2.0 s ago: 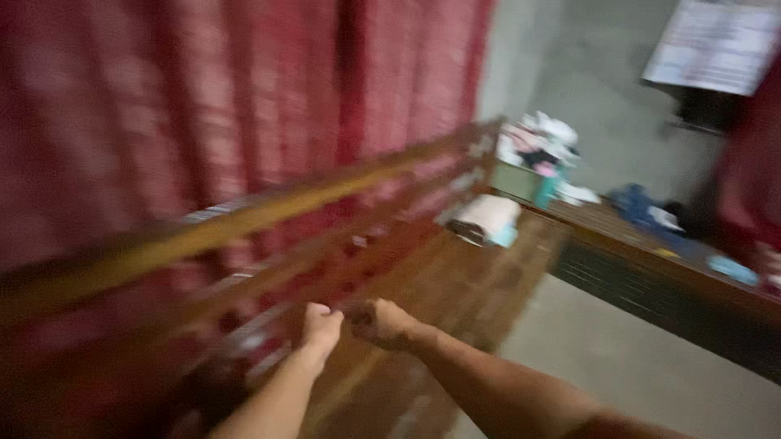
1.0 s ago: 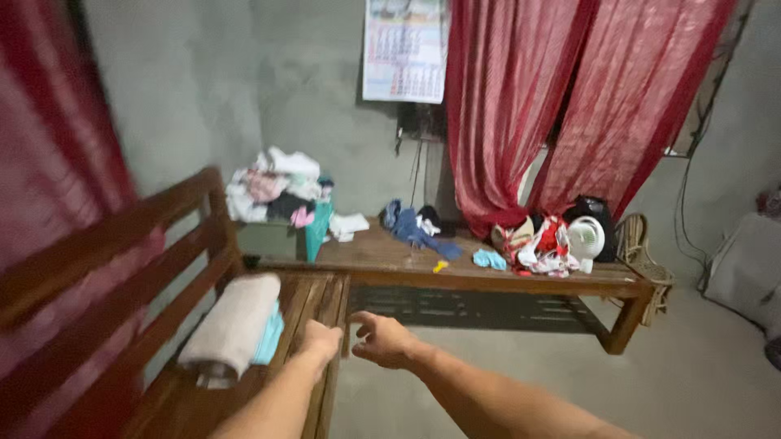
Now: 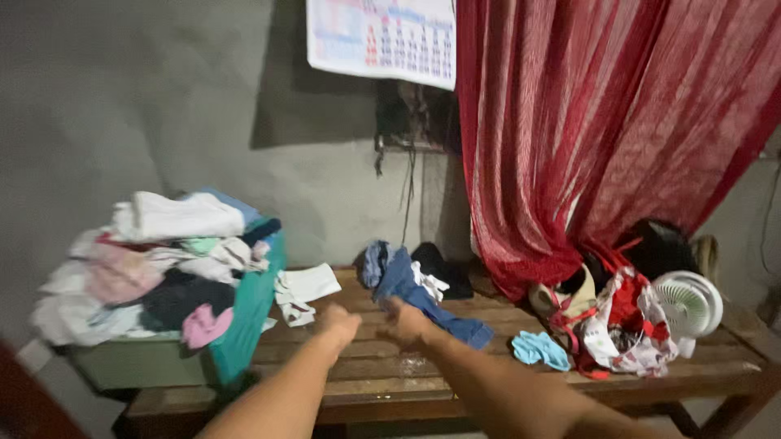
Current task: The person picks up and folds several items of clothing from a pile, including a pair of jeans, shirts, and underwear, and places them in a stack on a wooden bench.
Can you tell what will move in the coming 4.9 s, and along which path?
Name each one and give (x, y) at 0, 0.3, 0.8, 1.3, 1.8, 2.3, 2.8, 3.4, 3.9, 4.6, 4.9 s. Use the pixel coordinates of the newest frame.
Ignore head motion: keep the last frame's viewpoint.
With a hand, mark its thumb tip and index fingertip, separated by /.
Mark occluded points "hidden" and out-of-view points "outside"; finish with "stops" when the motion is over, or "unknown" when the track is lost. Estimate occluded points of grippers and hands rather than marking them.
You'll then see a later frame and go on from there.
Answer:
blue denim jeans: (421, 299) (421, 299) (421, 299) (424, 187) (402, 180) (391, 184) (396, 176) (334, 137) (232, 192) (73, 238) (61, 248)
white shirt: (430, 283) (430, 283) (430, 283) (430, 283) (430, 283) (442, 225) (442, 224) (335, 95) (244, 91) stops
left hand: (357, 315)/(347, 316) (386, 269)/(378, 271) (401, 234)/(393, 238) (413, 214)/(409, 218) (387, 204)/(382, 211) (372, 200)/(372, 209) (382, 189)/(382, 202) (304, 121)/(311, 133) (179, 117)/(200, 125) (52, 114)/outside outside/(7, 148)
right hand: (376, 335)/(383, 300) (395, 278)/(401, 259) (405, 249)/(416, 234) (429, 217)/(440, 219) (388, 202)/(391, 207) (425, 210)/(426, 213) (429, 214)/(435, 214) (321, 104)/(317, 98) (204, 129)/(184, 121) outside outside

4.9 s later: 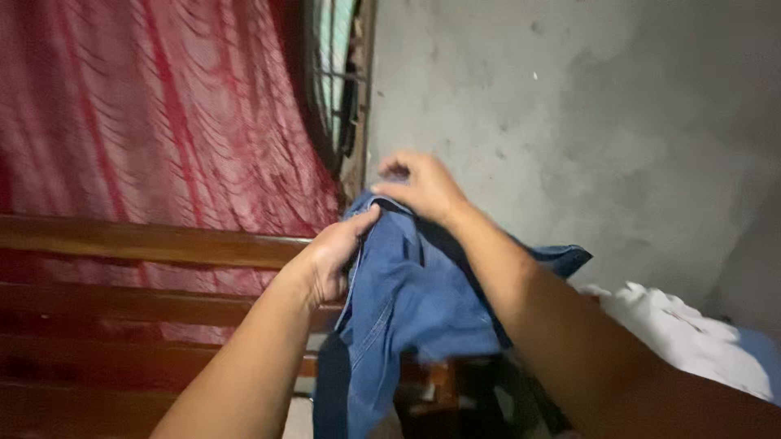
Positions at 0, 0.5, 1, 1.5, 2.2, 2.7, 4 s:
blue denim jeans: (409, 299) (318, 307) (284, 304) (313, 277) (311, 313) (328, 377) outside
left hand: (376, 206)/(399, 233) (288, 172)/(324, 188) (177, 170)/(228, 174) (188, 222)/(206, 228) (225, 233)/(236, 248) (220, 365)/(224, 365) outside
right hand: (383, 186)/(383, 174) (366, 298)/(333, 331) (332, 245)/(297, 260) (414, 195)/(404, 198) (395, 229)/(395, 234) (435, 385)/(427, 397) outside

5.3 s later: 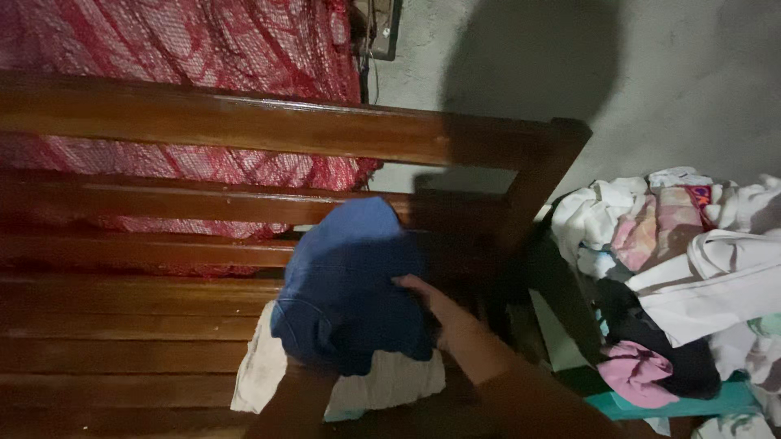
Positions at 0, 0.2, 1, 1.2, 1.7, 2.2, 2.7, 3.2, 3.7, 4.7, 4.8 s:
blue denim jeans: (354, 290) (358, 284) (343, 311) (330, 314) (279, 316) (321, 324) stops
white shirt: (708, 287) (708, 287) (708, 287) (708, 287) (708, 287) (708, 287) (726, 274) (740, 270) (638, 249) (500, 282) (502, 247)
folded white shorts: hidden hidden hidden hidden hidden hidden outside outside (743, 288) outside outside
left hand: (340, 340)/(321, 297) (339, 339)/(323, 294) (363, 372)/(355, 312) (349, 370)/(341, 309) (315, 359)/(292, 300) (384, 333)/(359, 290) (595, 317)/(570, 262) (728, 308)/(683, 248) (634, 215)/(608, 204) (516, 192)/(491, 207) (516, 188)/(489, 206)
right hand: (393, 282)/(393, 294) (397, 287)/(386, 289) (386, 331)/(413, 338) (375, 326)/(391, 332) (347, 307)/(349, 309) (445, 287)/(468, 267) (698, 256)/(767, 254) (731, 254)/(728, 249) (775, 325)/outside outside outside

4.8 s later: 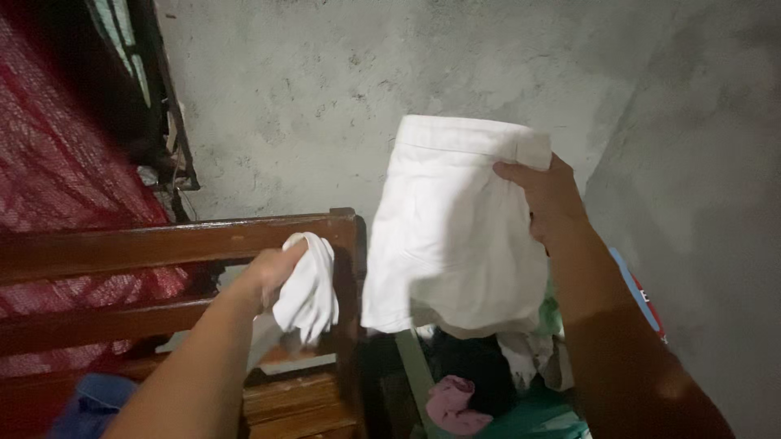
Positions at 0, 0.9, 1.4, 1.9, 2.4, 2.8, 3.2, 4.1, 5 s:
white shirt: (303, 299) (340, 289) (330, 271) (360, 287) (320, 263) (326, 283) (339, 211) (440, 272) (512, 249)
folded white shorts: (458, 226) (493, 299) stops
left hand: (307, 250)/(304, 270) (279, 267)/(270, 238) (280, 219)/(242, 213) (258, 212)/(249, 219) (335, 171)/(323, 165) (267, 303)/(266, 298) (234, 229)/(229, 216) (322, 214)/(329, 212) (381, 172)/(397, 177)
right hand: (499, 166)/(509, 155) (401, 213)/(390, 214) (430, 180)/(422, 180) (443, 185)/(443, 186) (318, 192)/(315, 173) (365, 151)/(365, 150) (421, 164)/(415, 166) (580, 199)/(550, 187) (683, 162)/(656, 161)

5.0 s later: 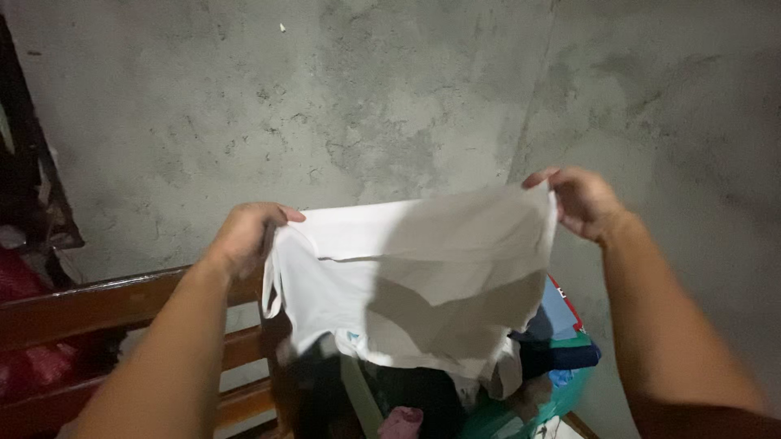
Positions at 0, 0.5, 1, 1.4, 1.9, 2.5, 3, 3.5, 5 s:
white shirt: (409, 280) (438, 299) (443, 319) (450, 330) (444, 330) (324, 306) (433, 305) (467, 265) (435, 229)
folded white shorts: (400, 331) (400, 331) (400, 331) (400, 331) (400, 331) (400, 331) (400, 331) (400, 331) (469, 235)
left hand: (285, 217)/(303, 219) (351, 235)/(348, 227) (370, 313)/(367, 311) (381, 380)/(378, 377) (439, 389)/(445, 363) (386, 303)/(378, 293) (438, 280)/(433, 273) (447, 268)/(437, 263) (424, 205)/(442, 212)
right hand: (547, 183)/(529, 184) (529, 215)/(529, 209) (553, 301)/(547, 298) (558, 331)/(559, 333) (519, 301)/(539, 302) (333, 265)/(327, 252) (423, 250)/(429, 253) (473, 250)/(486, 253) (478, 214)/(466, 218)

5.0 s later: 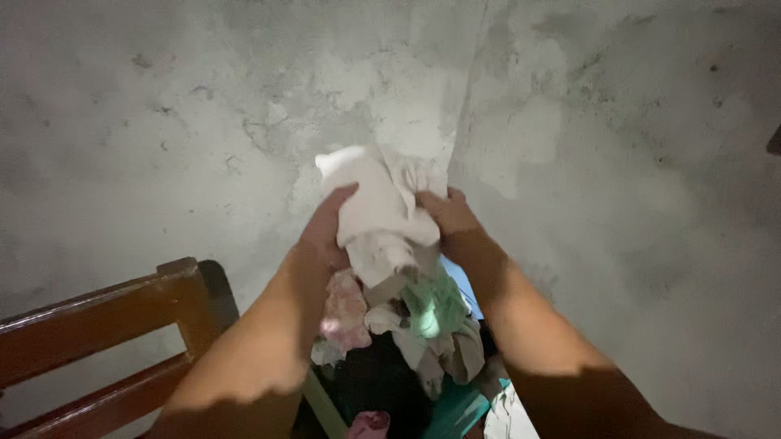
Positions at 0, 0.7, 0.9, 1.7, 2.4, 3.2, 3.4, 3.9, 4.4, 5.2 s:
white shirt: (372, 213) (248, 381) outside outside outside stops
folded white shorts: (415, 232) outside outside outside hidden hidden hidden hidden hidden hidden
mint green underwear: (433, 305) (433, 305) (433, 305) (433, 305) (433, 305) (419, 289) (427, 289) (354, 294) (195, 376) outside
small white garment: hidden (374, 260) (374, 260) (374, 260) (374, 260) (389, 265) (401, 245) (291, 267) (97, 357) outside
left hand: (356, 187)/(378, 192) (200, 351)/(228, 340) outside outside outside (358, 362)/(367, 339) (359, 311)/(358, 308) (275, 271)/(296, 268) outside/(76, 333) outside
right hand: (420, 192)/(406, 195) (299, 315)/(289, 319) (220, 400)/(212, 396) outside (174, 428)/(171, 417) (404, 284)/(421, 263) (419, 247)/(433, 238) (350, 283)/(338, 266) (188, 320)/(206, 303) outside

